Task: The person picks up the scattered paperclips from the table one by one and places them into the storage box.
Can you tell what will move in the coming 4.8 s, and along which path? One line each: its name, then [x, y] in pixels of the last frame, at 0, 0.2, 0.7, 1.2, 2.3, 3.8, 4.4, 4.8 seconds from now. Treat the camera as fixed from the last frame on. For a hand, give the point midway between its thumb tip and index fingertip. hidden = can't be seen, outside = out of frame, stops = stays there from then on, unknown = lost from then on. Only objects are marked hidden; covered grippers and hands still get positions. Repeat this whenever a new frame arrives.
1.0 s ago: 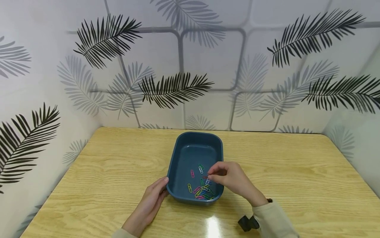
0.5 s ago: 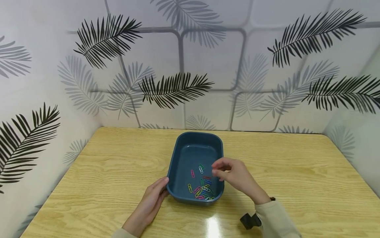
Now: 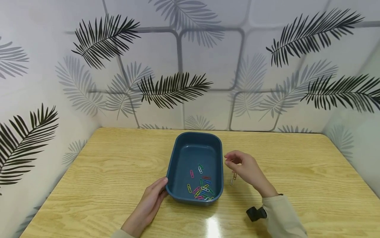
white paperclip: [232, 182] [232, 182] hidden hidden hidden [217, 164] [207, 174] [205, 176]
right hand: [223, 158] [226, 162] [228, 173] [228, 175] [226, 170] [218, 161] [210, 168] [207, 171]

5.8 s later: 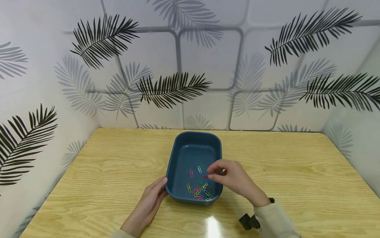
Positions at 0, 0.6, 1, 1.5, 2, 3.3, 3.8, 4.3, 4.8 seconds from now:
red paperclip: hidden [235, 176] hidden hidden hidden hidden [234, 164] [231, 159] [224, 163]
right hand: [209, 170] [226, 162] [229, 168] [232, 173] [233, 174] [233, 168] [233, 161] [228, 157] [221, 159]

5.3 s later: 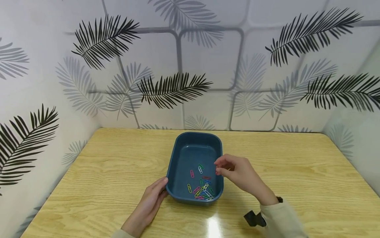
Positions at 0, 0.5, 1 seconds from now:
red paperclip: [217, 169] [212, 175] [213, 174]

